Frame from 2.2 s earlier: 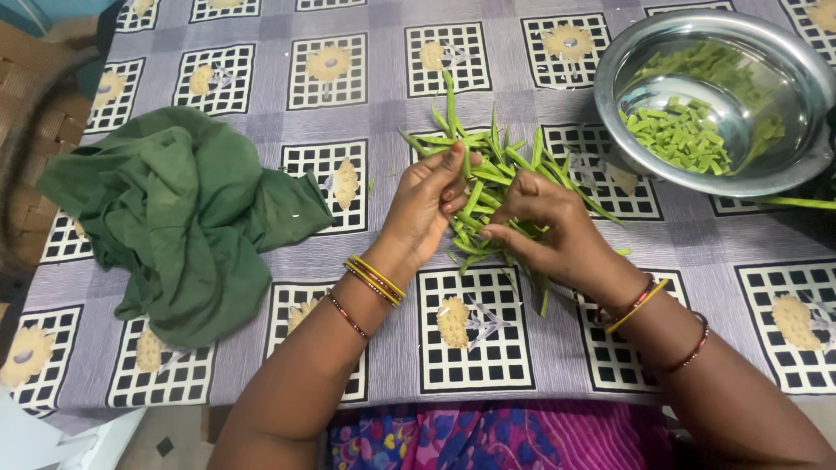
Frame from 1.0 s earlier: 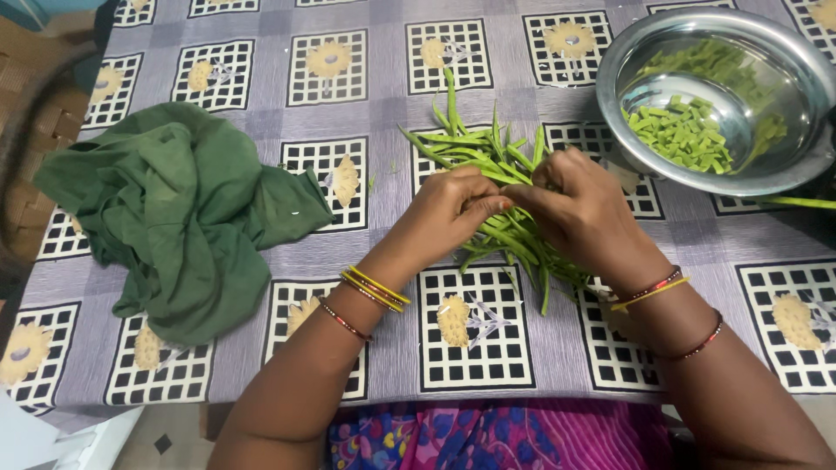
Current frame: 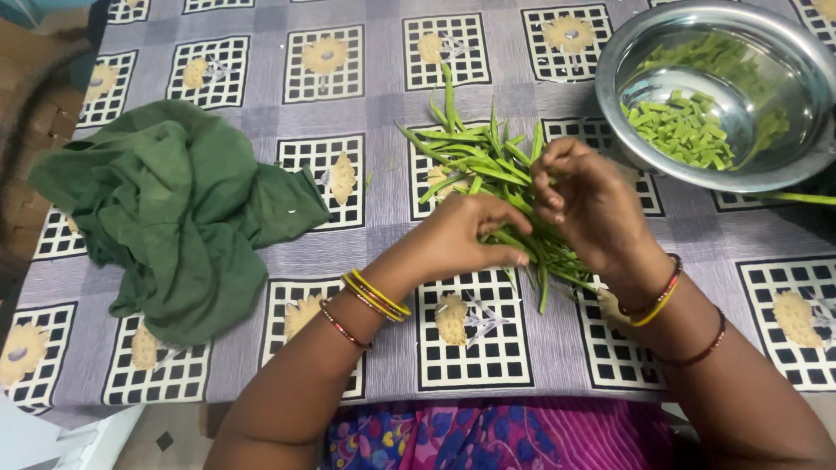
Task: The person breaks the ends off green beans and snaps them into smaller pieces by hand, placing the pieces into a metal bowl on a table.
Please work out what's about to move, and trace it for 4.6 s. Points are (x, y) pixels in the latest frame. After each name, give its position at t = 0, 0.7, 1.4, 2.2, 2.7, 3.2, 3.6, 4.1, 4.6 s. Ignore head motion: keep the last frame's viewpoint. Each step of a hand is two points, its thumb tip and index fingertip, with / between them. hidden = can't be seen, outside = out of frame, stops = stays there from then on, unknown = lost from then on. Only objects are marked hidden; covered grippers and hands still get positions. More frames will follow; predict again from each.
long green bean: hidden hidden hidden (537, 257) (519, 199) (482, 195) (539, 175) (557, 156) (512, 189)
left hand: (529, 264)/(526, 241) (529, 213)/(534, 197) (481, 176)/(481, 158) (479, 185)/(479, 172) (472, 211)/(473, 198) (474, 205)/(474, 196) (502, 225)/(511, 203) (485, 215)/(498, 218) (489, 214)/(496, 218)
right hand: (568, 160)/(557, 166) (571, 148)/(568, 170) (556, 163)/(551, 154) (538, 229)/(528, 200) (552, 206)/(547, 192) (486, 222)/(484, 192) (533, 175)/(535, 162) (568, 140)/(577, 125) (509, 202)/(500, 188)

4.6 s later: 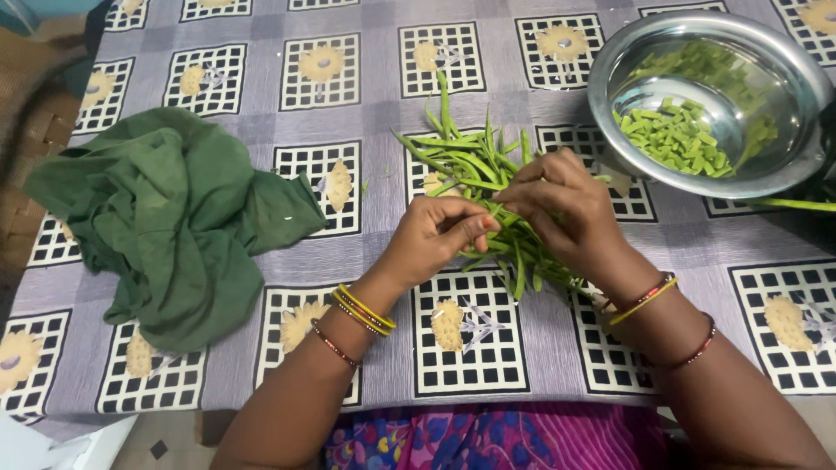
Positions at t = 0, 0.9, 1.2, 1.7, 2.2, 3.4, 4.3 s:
long green bean: (512, 200) (504, 204) (568, 144) (501, 200) (516, 212) (493, 200) (573, 158)
left hand: (489, 224)/(496, 228) (500, 224)/(511, 225) (541, 284)/(541, 275) (487, 208)/(487, 191) (489, 228)/(479, 224) (471, 201)/(483, 199) (485, 220)/(488, 225)
right hand: (509, 212)/(500, 199) (519, 203)/(511, 205) (588, 145)/(578, 143) (508, 209)/(500, 195) (506, 225)/(491, 209) (504, 210)/(497, 195) (575, 149)/(572, 134)

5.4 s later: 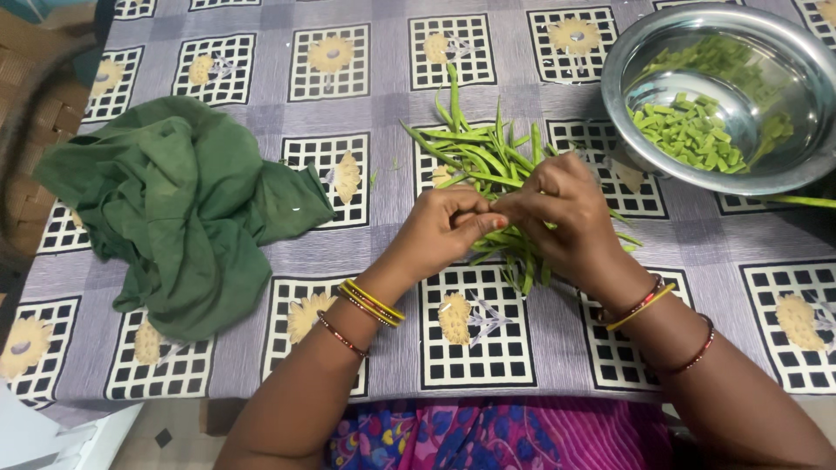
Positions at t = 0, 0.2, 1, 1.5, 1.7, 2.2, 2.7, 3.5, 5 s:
long green bean: (498, 209) (501, 204) (496, 195) (495, 205) (509, 211) (509, 214) (503, 212) (508, 223) (505, 219)
left hand: (504, 225)/(481, 229) (505, 217)/(500, 223) (470, 190)/(482, 194) (486, 209)/(489, 206) (488, 207)/(491, 206) (507, 228)/(500, 208) (507, 226)/(495, 217) (516, 237)/(508, 243) (498, 226)/(498, 225)
right hand: (509, 217)/(499, 206) (510, 210)/(503, 203) (509, 197)/(505, 190) (505, 206)/(502, 194) (512, 217)/(511, 214) (512, 214)/(512, 206) (524, 228)/(515, 211) (526, 230)/(512, 215) (519, 225)/(513, 217)

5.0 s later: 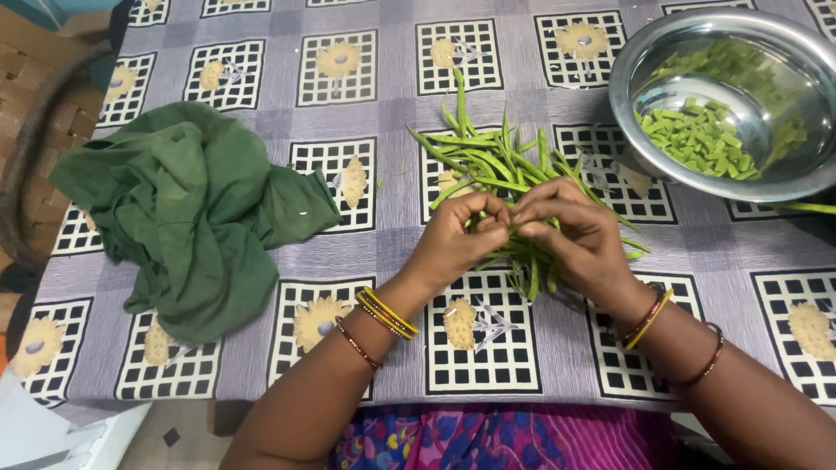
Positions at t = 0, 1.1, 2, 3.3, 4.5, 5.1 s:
left hand: (505, 231)/(505, 230) (508, 225)/(508, 223) (506, 231)/(502, 227) (508, 223)/(501, 210) (467, 177)/(476, 181) (497, 216)/(504, 215)
right hand: (526, 231)/(520, 223) (524, 222)/(520, 206) (526, 224)/(526, 216) (530, 218)/(523, 202) (520, 226)/(516, 215) (521, 220)/(517, 208)

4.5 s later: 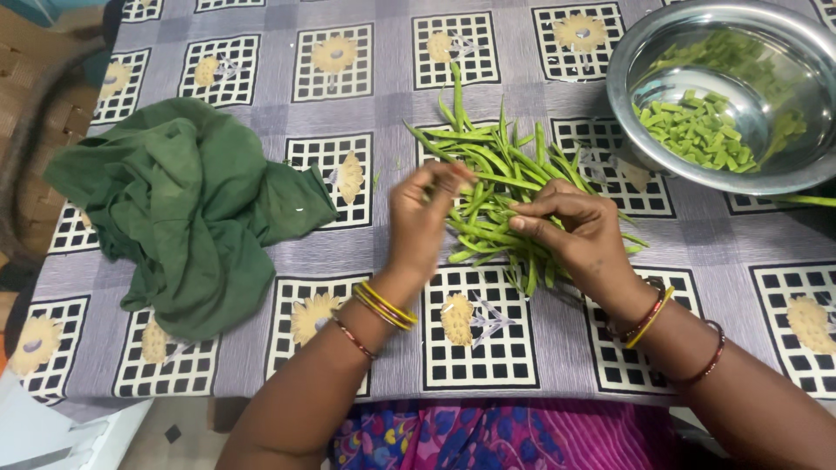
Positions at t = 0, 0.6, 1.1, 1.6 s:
long green bean: (515, 213) (509, 209) (535, 199) (510, 206)
left hand: (465, 176)/(474, 180) (495, 214)/(502, 214) (504, 214)/(508, 216) (505, 221)/(496, 215)
right hand: (518, 224)/(514, 214) (519, 219)/(515, 206) (547, 207)/(539, 196) (526, 215)/(517, 197)

